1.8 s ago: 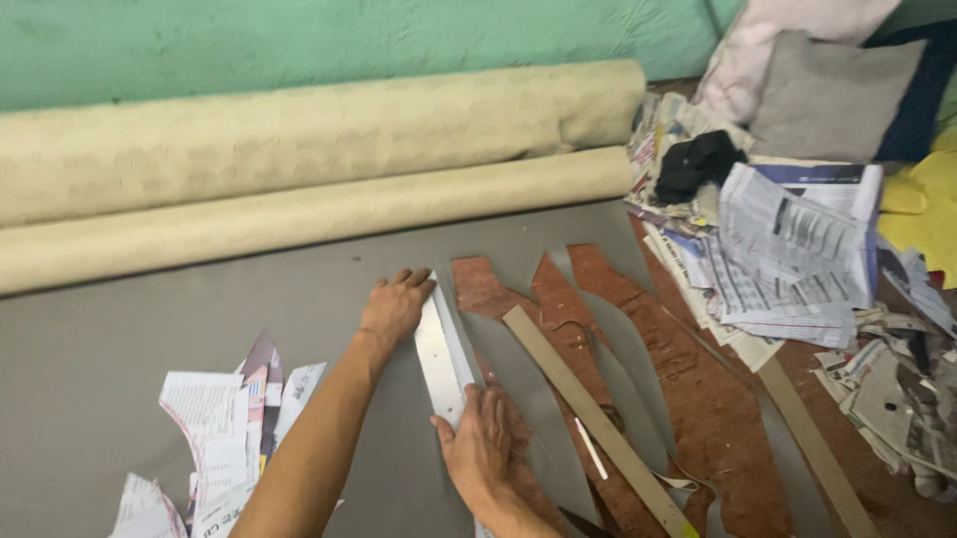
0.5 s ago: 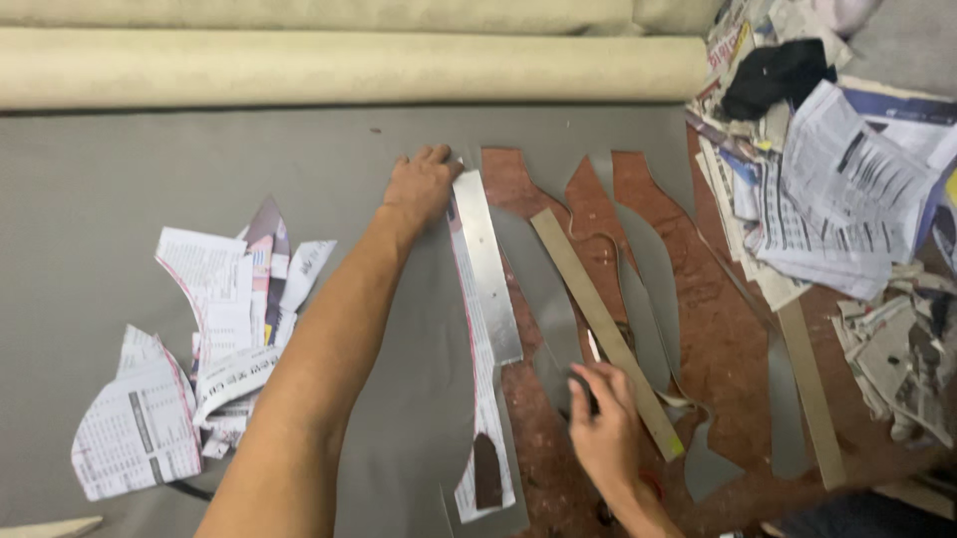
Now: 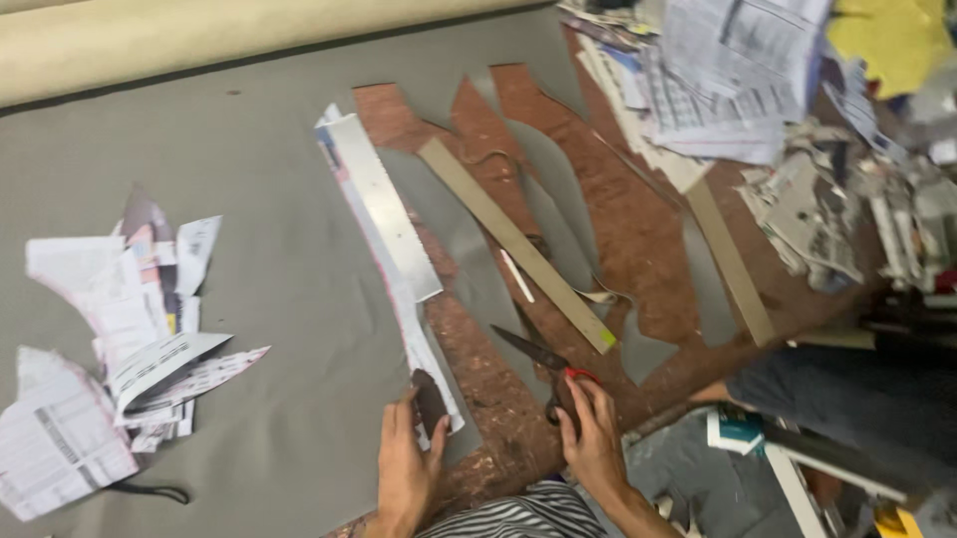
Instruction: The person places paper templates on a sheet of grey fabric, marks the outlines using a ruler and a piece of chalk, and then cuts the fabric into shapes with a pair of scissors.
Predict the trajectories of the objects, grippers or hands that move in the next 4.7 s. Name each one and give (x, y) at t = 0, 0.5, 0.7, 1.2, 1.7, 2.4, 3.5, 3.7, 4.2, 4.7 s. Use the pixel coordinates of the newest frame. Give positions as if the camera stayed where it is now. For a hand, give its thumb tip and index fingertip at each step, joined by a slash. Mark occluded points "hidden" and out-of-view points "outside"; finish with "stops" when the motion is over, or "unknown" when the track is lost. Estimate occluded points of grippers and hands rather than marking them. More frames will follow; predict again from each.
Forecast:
black scissors with red handles: (550, 363) (546, 393) (537, 423) outside outside outside (398, 530) (406, 521) (416, 511) (424, 505)
small dark brown weight: (429, 402) (444, 435) stops
large grey fabric sheet: (224, 284) (224, 284) (224, 284) (198, 311) (207, 328) (211, 338) (186, 352) (183, 355) (173, 358) (155, 376)
left hand: (441, 416)/(419, 385) (433, 446)/(413, 410) (417, 499)/(394, 456) (381, 519)/(387, 482) (371, 525)/(390, 463) (375, 519)/(395, 460) (378, 529)/(393, 463) (377, 529)/(395, 464) (378, 533)/(397, 465) (375, 537)/(396, 471)
right hand: (560, 413)/(570, 380) (553, 436)/(569, 387) (541, 489)/(552, 431) outside outside outside outside outside outside outside

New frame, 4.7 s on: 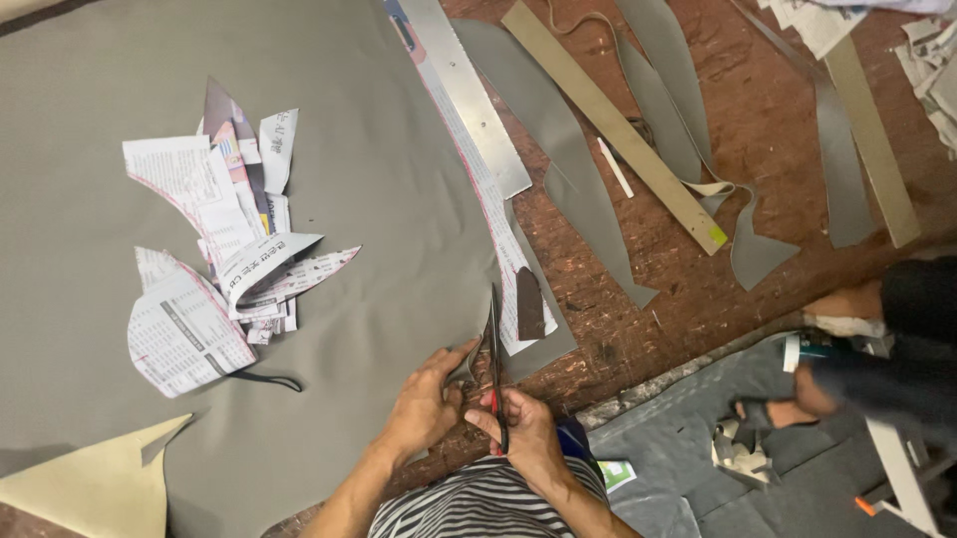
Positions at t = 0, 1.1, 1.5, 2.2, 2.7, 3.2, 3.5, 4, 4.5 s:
black scissors with red handles: (496, 374) (520, 336) (518, 319) (512, 293) (502, 267) (493, 231) (487, 220) (472, 184) (457, 151)
large grey fabric sheet: (254, 224) (257, 258) (251, 259) (246, 253) (239, 248) (237, 237) (233, 235) (227, 232) (223, 231)
left hand: (450, 391)/(472, 336) (471, 396)/(483, 336) (469, 393)/(481, 335) (467, 389)/(475, 331) (460, 388)/(472, 332) (460, 384)/(470, 328) (459, 380)/(468, 324) (459, 381)/(467, 324) (451, 385)/(467, 323)
right hand: (471, 418)/(482, 408) (500, 382)/(511, 372) (502, 367)/(512, 354) (496, 343)/(507, 331) (488, 317)/(496, 303) (480, 282)/(491, 270) (476, 270)/(486, 259) (461, 234)/(472, 223) (446, 200)/(460, 193)

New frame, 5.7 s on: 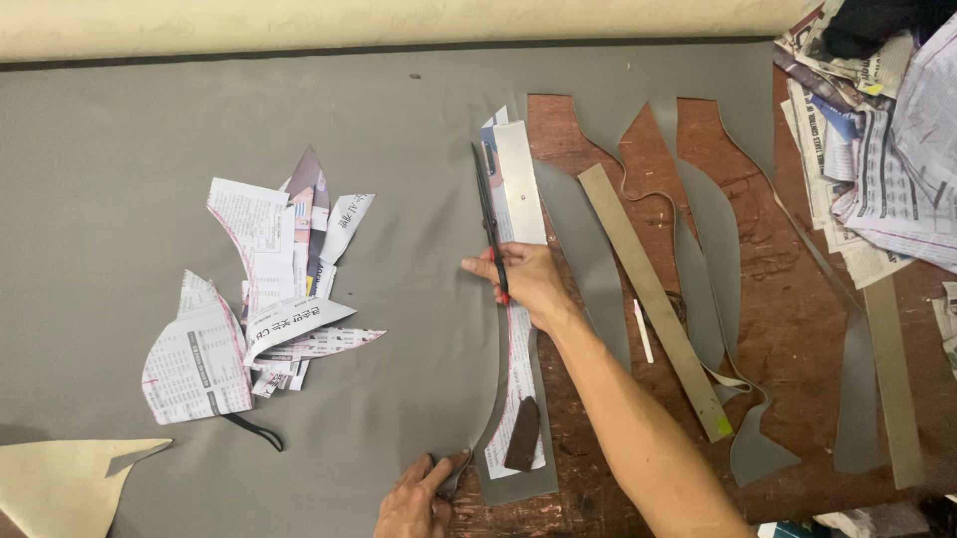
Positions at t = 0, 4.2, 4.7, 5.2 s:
black scissors with red handles: (490, 229) (428, 134) (452, 125) (519, 346)
large grey fabric sheet: (269, 306) hidden hidden (209, 166)
right hand: (467, 265)/(483, 265) (396, 134)/(399, 154) (415, 117)/(420, 138) (482, 393)/(533, 355)

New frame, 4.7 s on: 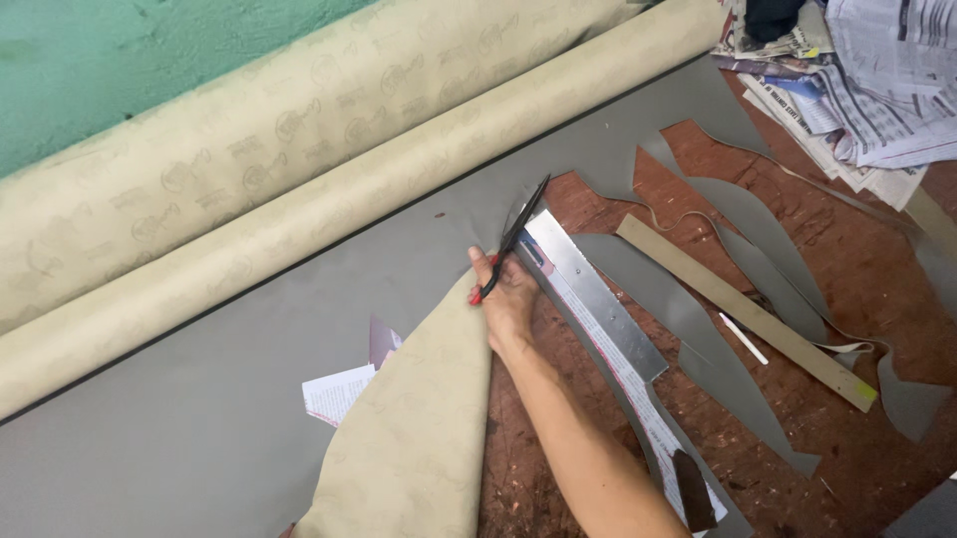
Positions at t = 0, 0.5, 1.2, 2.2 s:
black scissors with red handles: (508, 244) (662, 409) (810, 379) (844, 396)
wide metal ruler: (595, 293) (595, 293) (595, 293) (615, 277)
large grey fabric sheet: hidden (307, 393) outside outside
right hand: (469, 252)/(477, 266) (656, 476)/(673, 409) (838, 439)/(838, 388) (703, 380)/(695, 346)

